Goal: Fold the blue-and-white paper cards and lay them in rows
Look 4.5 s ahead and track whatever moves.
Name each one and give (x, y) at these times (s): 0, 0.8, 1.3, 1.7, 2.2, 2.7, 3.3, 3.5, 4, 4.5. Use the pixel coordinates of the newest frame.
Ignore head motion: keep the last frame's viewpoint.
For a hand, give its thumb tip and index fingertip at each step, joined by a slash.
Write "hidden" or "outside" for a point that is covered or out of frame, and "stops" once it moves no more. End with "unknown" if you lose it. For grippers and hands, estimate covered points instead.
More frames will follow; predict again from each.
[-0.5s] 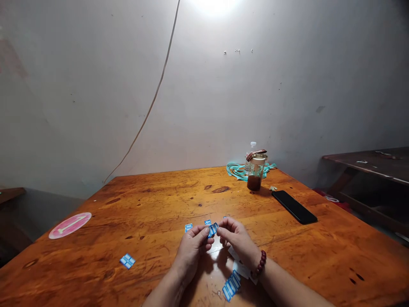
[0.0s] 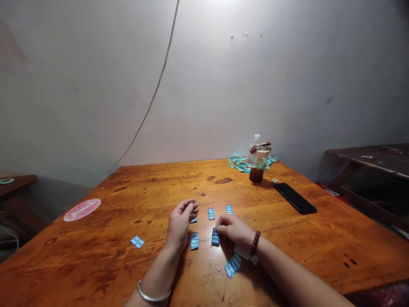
stack of blue-and-white paper cards: hidden hidden (237, 229) (236, 228) hidden hidden (211, 213) (211, 213) (212, 216) (215, 218)
left hand: (195, 203)/(195, 201) (200, 208)/(201, 205) (207, 211)/(208, 209) (216, 219)/(219, 219) (222, 222)/(223, 231) (216, 217)/(218, 227) (210, 214)/(211, 214) (211, 215)/(212, 215) (213, 217)/(215, 216) (215, 218)/(216, 221)
right hand: (219, 227)/(218, 230) (217, 227)/(214, 226) (238, 220)/(235, 219) (237, 232)/(236, 228) (227, 221)/(219, 212) (221, 236)/(216, 216) (242, 251)/(238, 240) (241, 239)/(238, 237) (241, 236)/(236, 230) (241, 231)/(239, 230)

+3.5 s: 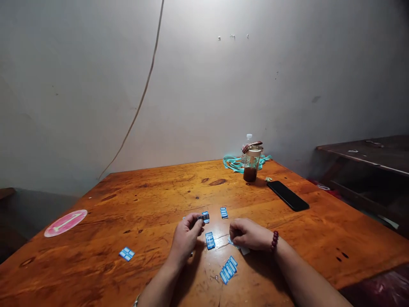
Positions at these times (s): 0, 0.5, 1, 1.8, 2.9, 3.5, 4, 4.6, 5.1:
stack of blue-and-white paper cards: (204, 217) (206, 220) (209, 223) (208, 223) (215, 232) (214, 230) (213, 226) (209, 221) (212, 224)
left hand: (205, 220)/(206, 219) (207, 222)/(209, 221) (209, 222)/(210, 226) (209, 222)/(210, 226) (214, 231)/(218, 232) (213, 225)/(218, 231) (213, 224)/(215, 226) (207, 220)/(207, 220) (211, 221)/(209, 225)
right hand: (237, 242)/(234, 241) (237, 239)/(231, 233) (237, 234)/(234, 232) (234, 218)/(230, 218) (223, 233)/(219, 241) (221, 229)/(219, 229) (217, 228)/(222, 236) (234, 229)/(232, 226) (231, 227)/(229, 228)

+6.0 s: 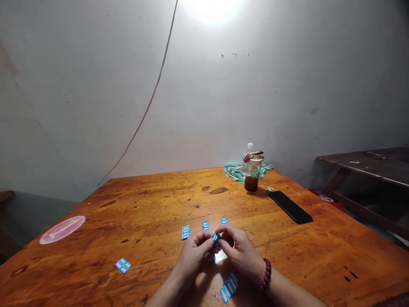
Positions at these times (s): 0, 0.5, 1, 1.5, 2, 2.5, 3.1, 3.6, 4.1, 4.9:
stack of blue-and-white paper cards: (216, 241) (213, 236) (210, 235) (215, 239) (218, 248) (219, 248) (215, 236) (216, 233) (214, 234) (211, 232)
fanned bunch of blue-and-white paper cards: (229, 288) (229, 288) (229, 288) (229, 288) (229, 288) (229, 288) (229, 288) (229, 288) (229, 288) (223, 250)
left hand: (216, 237)/(217, 241) (210, 232)/(212, 237) (209, 231)/(209, 234) (213, 233)/(211, 241) (218, 239)/(217, 247) (219, 240)/(218, 248) (211, 232)/(211, 238) (213, 233)/(214, 233) (213, 232)/(212, 233) (210, 231)/(210, 233)
right hand: (221, 240)/(216, 238) (231, 231)/(227, 227) (242, 252)/(241, 250) (228, 237)/(225, 244) (229, 245)/(221, 250) (223, 241)/(218, 237) (223, 232)/(225, 236) (221, 229)/(226, 238) (220, 237)/(222, 241) (227, 250)/(229, 251)

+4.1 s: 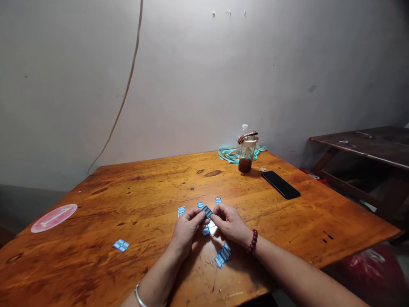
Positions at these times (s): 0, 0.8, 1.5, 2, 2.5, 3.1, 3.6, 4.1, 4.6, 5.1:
stack of blue-and-white paper cards: (207, 213) (204, 211) (211, 212) (206, 212) (209, 213) (205, 214) (202, 211) (199, 208) (197, 209) (202, 206)
fanned bunch of blue-and-white paper cards: (222, 255) (216, 226) (212, 206) (206, 210) (209, 212) hidden hidden hidden hidden hidden
left hand: (206, 211)/(206, 212) (203, 210)/(203, 212) (210, 214)/(208, 215) (204, 211)/(205, 213) (207, 214)/(210, 215) (206, 212)/(206, 214) (202, 210)/(206, 217) (194, 205)/(200, 213) (195, 205)/(199, 209) (201, 208)/(202, 210)
right hand: (213, 215)/(215, 218) (219, 226)/(222, 227) (215, 207)/(215, 213) (212, 213)/(217, 219) (211, 213)/(215, 221) (211, 212)/(210, 213) (206, 214)/(206, 220) (203, 206)/(201, 212) (203, 206)/(198, 210) (205, 202)/(205, 207)

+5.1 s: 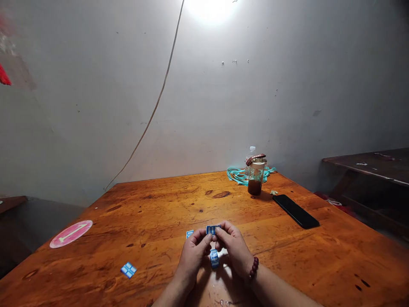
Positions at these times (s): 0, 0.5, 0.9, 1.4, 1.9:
stack of blue-and-white paper cards: (213, 230) (212, 231) (212, 237) (219, 238) (235, 249)
left hand: (212, 233)/(212, 235) (211, 234)/(213, 236) (213, 236)/(214, 240) (219, 242)/(220, 244) (210, 234)/(210, 232)
right hand: (216, 227)/(216, 232) (211, 240)/(214, 244) (217, 232)/(213, 227) (224, 230)/(223, 233) (238, 245)/(235, 247)

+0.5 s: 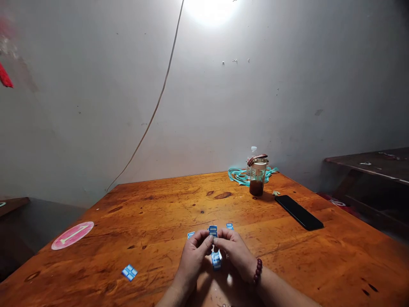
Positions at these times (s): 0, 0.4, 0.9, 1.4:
stack of blue-and-white paper cards: (213, 232) (214, 239) (221, 240) (237, 250)
left hand: (213, 235)/(215, 237) (214, 237)/(216, 242) (221, 244)/(222, 245) (211, 236)/(211, 233)
right hand: (213, 241)/(216, 246) (218, 234)/(215, 228) (226, 232)/(224, 235) (240, 246)/(237, 249)

